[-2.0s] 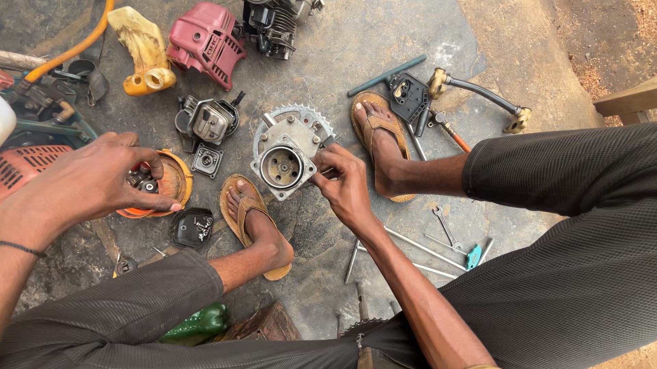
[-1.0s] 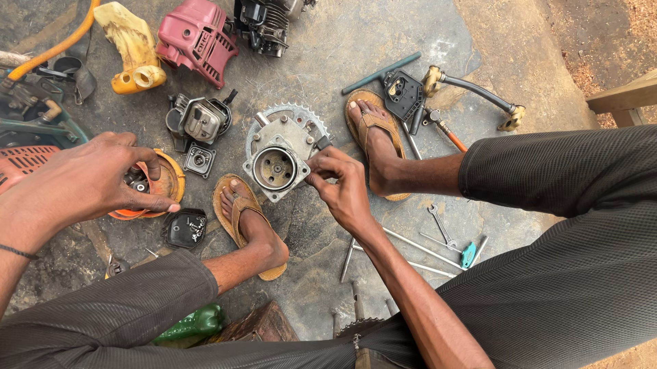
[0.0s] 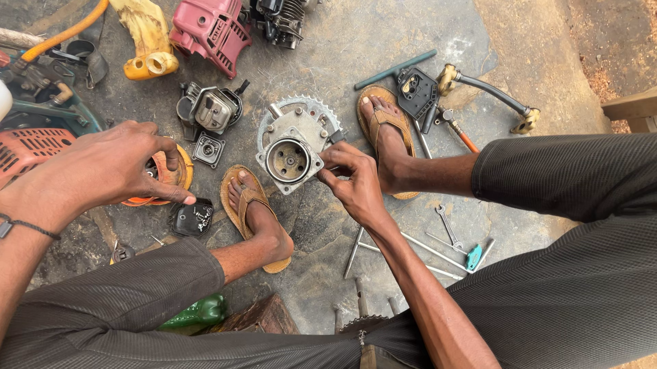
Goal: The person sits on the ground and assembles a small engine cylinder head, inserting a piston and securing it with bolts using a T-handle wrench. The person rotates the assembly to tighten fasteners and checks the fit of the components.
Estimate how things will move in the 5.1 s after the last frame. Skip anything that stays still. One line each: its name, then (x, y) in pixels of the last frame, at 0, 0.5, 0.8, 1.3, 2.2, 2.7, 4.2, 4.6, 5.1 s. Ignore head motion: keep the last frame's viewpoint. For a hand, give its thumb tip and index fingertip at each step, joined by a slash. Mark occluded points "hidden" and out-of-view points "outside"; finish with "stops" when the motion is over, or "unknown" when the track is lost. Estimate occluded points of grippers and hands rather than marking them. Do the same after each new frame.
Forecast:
silver metal engine housing with round clutch drum: (291, 156) (295, 156) (296, 155) (299, 155) (301, 150) (303, 151) (302, 151) (303, 151) (308, 150)
left hand: (187, 207)/(163, 154) (192, 204)/(168, 160) (196, 200)/(167, 168) (201, 194)/(171, 169) (183, 173)/(175, 168) (188, 173)/(181, 166) (176, 179)/(178, 171) stops
right hand: (320, 170)/(316, 159) (322, 172)/(323, 162) (324, 171)/(328, 164) (326, 173)/(325, 159) (329, 167)/(328, 159) (330, 171)/(332, 167) (333, 174)/(333, 169) (332, 173)/(331, 169) (336, 174)/(339, 166)

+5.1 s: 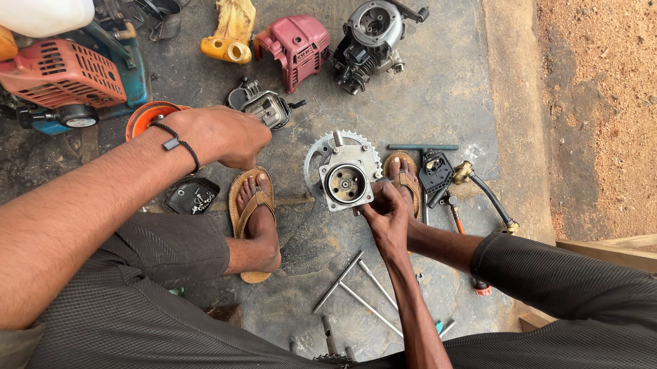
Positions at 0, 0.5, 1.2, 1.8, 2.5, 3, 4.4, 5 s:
silver metal engine housing with round clutch drum: (347, 177) (346, 178) (348, 176) (347, 176) (347, 172) (349, 173) (361, 170) (350, 175)
left hand: (240, 162)/(238, 154) (239, 161)/(239, 154) (242, 165)/(238, 155) (241, 161)/(242, 152) (234, 164)/(238, 154) (237, 161)/(239, 150) (318, 204)/(327, 194) (310, 176)/(309, 170)
right hand: (365, 207)/(370, 201) (364, 201)/(369, 198) (366, 201)/(372, 201) (364, 200)/(371, 197) (361, 194)/(368, 193) (367, 196)/(366, 187) (372, 192)/(378, 184) (366, 194)/(370, 184)

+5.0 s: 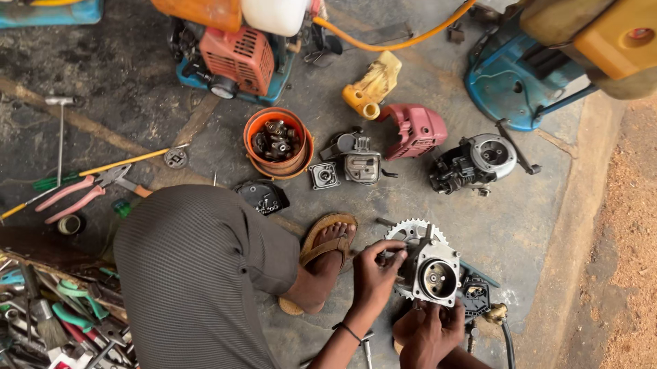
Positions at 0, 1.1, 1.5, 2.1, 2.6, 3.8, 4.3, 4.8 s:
silver metal engine housing with round clutch drum: (434, 273) (445, 274) (444, 274) (445, 275) (445, 276) (448, 267) stops
left hand: (405, 254)/(403, 247) (421, 263)/(424, 253) (416, 268)/(426, 250) (414, 263)/(424, 252) (413, 267)/(425, 258) (417, 279)/(421, 266) stops
right hand: (435, 295)/(441, 288) (440, 300)/(450, 286) (439, 296)/(451, 280) (439, 294)/(452, 282) (438, 294)/(451, 281) (444, 289)/(461, 273) (441, 290)/(455, 271) (437, 292)/(453, 271)

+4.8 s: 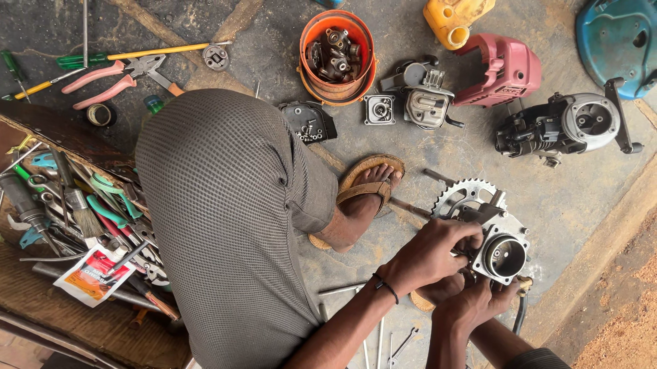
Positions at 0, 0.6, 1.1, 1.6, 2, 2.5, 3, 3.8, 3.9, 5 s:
silver metal engine housing with round clutch drum: (501, 250) (500, 250) (500, 249) (501, 249) (499, 249) (494, 247) (495, 249) (486, 239) (485, 238) (483, 235)
right hand: (480, 273)/(506, 257) (482, 267)/(500, 260) (480, 266)/(502, 258) (479, 270)/(503, 258) (477, 267)/(501, 255) (474, 266)/(496, 255) (480, 263)/(492, 263) (471, 257)/(479, 255) (471, 257)/(481, 254) (479, 266)/(487, 259)

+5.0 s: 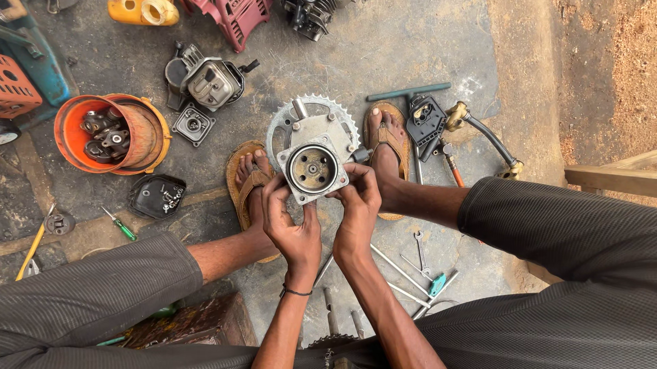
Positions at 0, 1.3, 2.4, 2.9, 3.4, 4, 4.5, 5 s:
right hand: (343, 184)/(344, 172) (352, 179)/(363, 196) (377, 178)/(394, 200) (393, 173)/(381, 181) (402, 188)/(391, 185) (395, 178)/(388, 193) (404, 180)/(400, 203) (378, 212)/(383, 227)

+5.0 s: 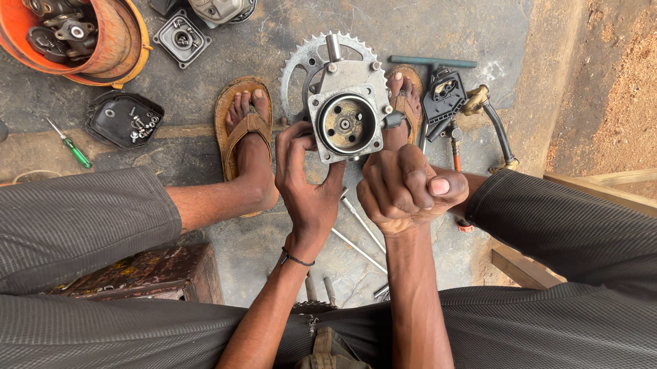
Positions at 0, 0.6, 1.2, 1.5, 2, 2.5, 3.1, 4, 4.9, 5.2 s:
silver metal engine housing with round clutch drum: (347, 116) (348, 116) (347, 116) (351, 120) (353, 120) (355, 120) (353, 118) (367, 129) stops
left hand: (343, 153)/(322, 141) (334, 153)/(317, 134) (330, 156)/(319, 140) (338, 157)/(319, 139) (339, 156)/(321, 135) (340, 156)/(327, 148) (336, 158)/(326, 150) (318, 143)/(328, 108) (312, 144)/(332, 108) (318, 137)/(329, 110)
right hand: (442, 186)/(431, 203) (450, 138)/(427, 147) (452, 133)/(428, 139) (458, 134)/(437, 133) (451, 128)/(434, 133) (439, 125)/(423, 128) (420, 120)/(411, 130) (417, 127)/(411, 135) (425, 129)/(418, 138) (424, 128)/(415, 137)

